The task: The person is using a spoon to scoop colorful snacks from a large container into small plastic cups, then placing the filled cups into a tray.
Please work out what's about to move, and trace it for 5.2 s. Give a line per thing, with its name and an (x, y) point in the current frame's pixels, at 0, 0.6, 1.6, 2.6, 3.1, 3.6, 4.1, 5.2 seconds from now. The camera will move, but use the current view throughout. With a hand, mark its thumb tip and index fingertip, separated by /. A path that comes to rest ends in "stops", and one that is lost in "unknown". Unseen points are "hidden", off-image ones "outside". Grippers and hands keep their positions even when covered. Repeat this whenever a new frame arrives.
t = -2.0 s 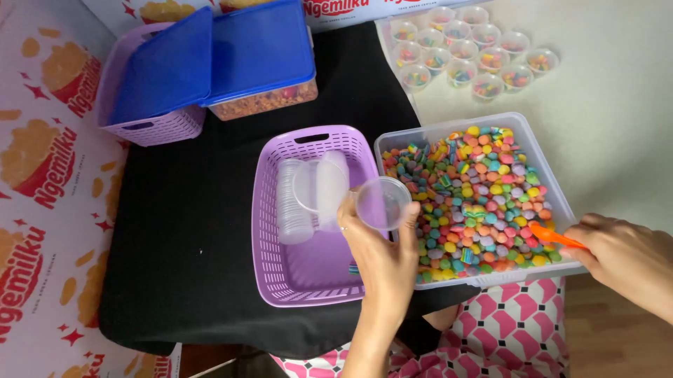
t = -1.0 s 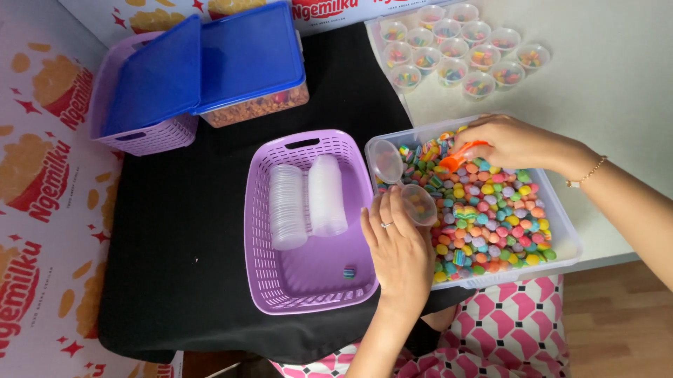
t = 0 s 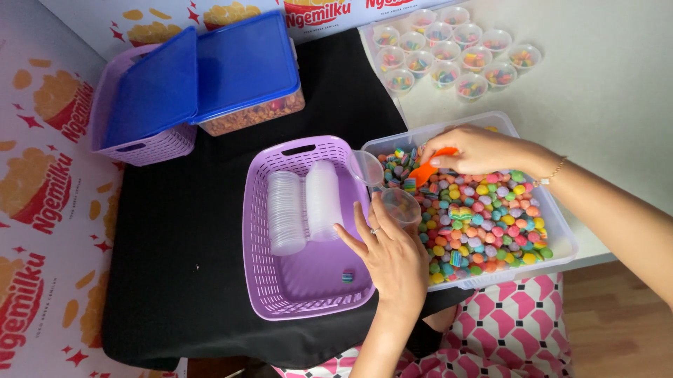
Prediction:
orange plastic spoon: (431, 165) (430, 171) (416, 201) (415, 168) (431, 189) (435, 182) (405, 185) (444, 181)
clear cup with hinged lid: (400, 208) (385, 213) (374, 216) (390, 208) (383, 209) (381, 211) (386, 210) (399, 206)
left hand: (415, 218)/(374, 197) (385, 230)/(353, 206) (383, 226)/(348, 208) (410, 225)/(368, 199) (400, 224)/(360, 202) (400, 226)/(359, 203) (407, 226)/(364, 206) (414, 219)/(373, 196)
right hand: (430, 161)/(424, 166) (444, 162)/(422, 168) (415, 191)/(410, 206) (429, 158)/(415, 161) (429, 176)/(421, 184) (439, 169)/(433, 169) (422, 177)/(406, 176) (440, 173)/(434, 178)

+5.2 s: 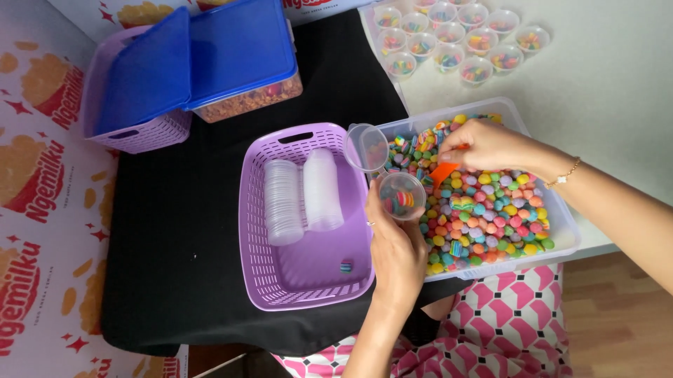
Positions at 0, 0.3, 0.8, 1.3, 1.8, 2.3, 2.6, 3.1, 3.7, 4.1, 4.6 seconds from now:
orange plastic spoon: (447, 169) (453, 159) (463, 149) (465, 149) (440, 159) (421, 182) (447, 157) (446, 177) (461, 163) (426, 180) (418, 177)
left hand: (416, 209)/(374, 185) (416, 210)/(374, 185) (415, 209)/(373, 183) (402, 222)/(376, 183) (417, 213)/(379, 184) (416, 211)/(374, 185) (420, 211)/(372, 188) (418, 213)/(373, 189) (417, 213)/(376, 186) (424, 210)/(377, 184) (423, 209)/(381, 183)
right hand: (444, 161)/(437, 166) (454, 147)/(449, 149) (463, 140)/(459, 140) (467, 137)/(460, 140) (452, 154)/(437, 147) (450, 172)/(428, 171) (447, 142)/(444, 145) (437, 164)/(433, 173) (459, 149)/(451, 156) (441, 165)/(422, 168) (445, 160)/(425, 165)

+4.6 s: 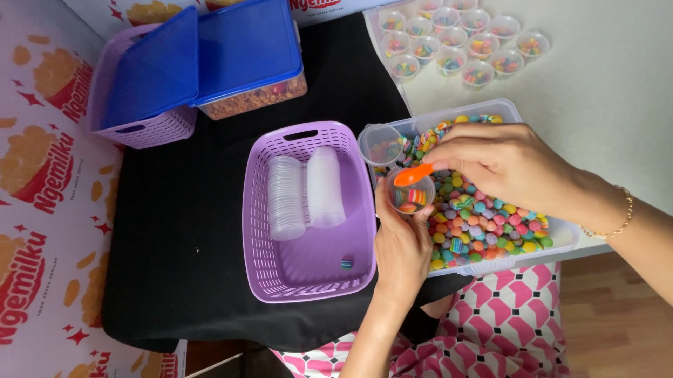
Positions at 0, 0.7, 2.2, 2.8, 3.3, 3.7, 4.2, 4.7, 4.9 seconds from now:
orange plastic spoon: (422, 171) (450, 159) (427, 169) (435, 177) (543, 205) stops
clear cup with hinged lid: (410, 191) (402, 193) (405, 191) (405, 193) (411, 193) (479, 220) (464, 217) (456, 226) (458, 218)
left hand: (425, 206)/(384, 179) (408, 215)/(376, 182) (423, 208)/(379, 184) (421, 209)/(376, 184) (428, 213)/(383, 177) (486, 248)/(477, 199) (467, 231)/(448, 195) (460, 236)/(448, 217) (460, 231)/(447, 201)
right hand: (448, 156)/(428, 160) (463, 145)/(449, 148) (485, 172)/(441, 172) (480, 186)/(456, 182) (561, 207)/(556, 198) (518, 192)/(515, 138) (465, 223)/(470, 203) (463, 231)/(461, 212) (472, 234)/(462, 201)

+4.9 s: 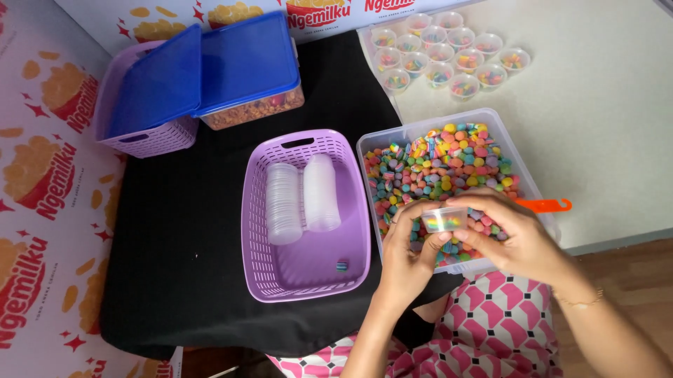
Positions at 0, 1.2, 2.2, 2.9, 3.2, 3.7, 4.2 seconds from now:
clear cup with hinged lid: (445, 218) hidden (421, 93) stops
left hand: (447, 230)/(435, 203) (461, 233)/(458, 205) (473, 242)/(468, 218) (475, 245)/(473, 232) (475, 247)/(470, 222) (463, 252)/(456, 259) (466, 246)/(465, 247)
right hand: (459, 233)/(449, 202) (385, 96)/(380, 84) (305, 210)/(310, 218) (314, 226)/(323, 234) (309, 218)/(315, 223) (270, 328)/(261, 350) (298, 251)/(299, 253)

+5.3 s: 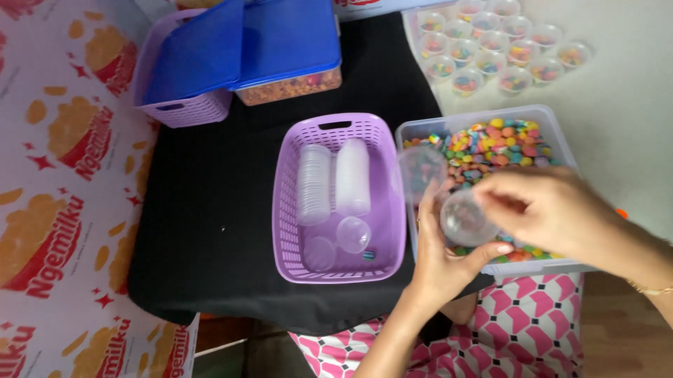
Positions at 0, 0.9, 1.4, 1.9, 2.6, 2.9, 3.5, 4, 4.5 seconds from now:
orange plastic spoon: (618, 213) (568, 199) (502, 141) (466, 140) (478, 142) (464, 160) (463, 148) (456, 145) (453, 145)
clear cup with hinged lid: (468, 217) (429, 187) (419, 186) (428, 186) (428, 187) (431, 186) (426, 186) stops
left hand: (501, 250)/(437, 182) (462, 198)/(416, 170) (454, 195)/(406, 171) (460, 198)/(410, 168) (457, 198)/(410, 170) (462, 196)/(411, 168) (458, 196)/(409, 168) stops
right hand: (485, 202)/(474, 198) (591, 200)/(583, 198) (510, 139)/(507, 140) (475, 141)/(469, 142) (486, 130)/(481, 131) (473, 150)/(459, 150) (465, 142)/(474, 151) (462, 136)/(457, 137) (455, 137)/(455, 138)

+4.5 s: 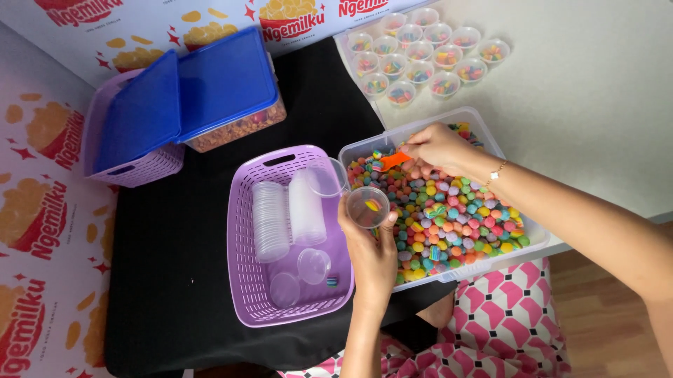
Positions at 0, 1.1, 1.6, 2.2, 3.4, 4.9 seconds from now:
orange plastic spoon: (397, 159) (409, 149) (395, 163) (405, 151) (396, 172) (391, 192)
clear cup with hinged lid: (367, 207) (367, 207) (365, 208) (367, 207) (361, 210) (381, 207)
right hand: (400, 150)/(403, 150) (416, 145)/(411, 140) (393, 155)/(391, 156) (410, 139)/(409, 137) (399, 160)/(397, 159) (415, 182)/(397, 183)

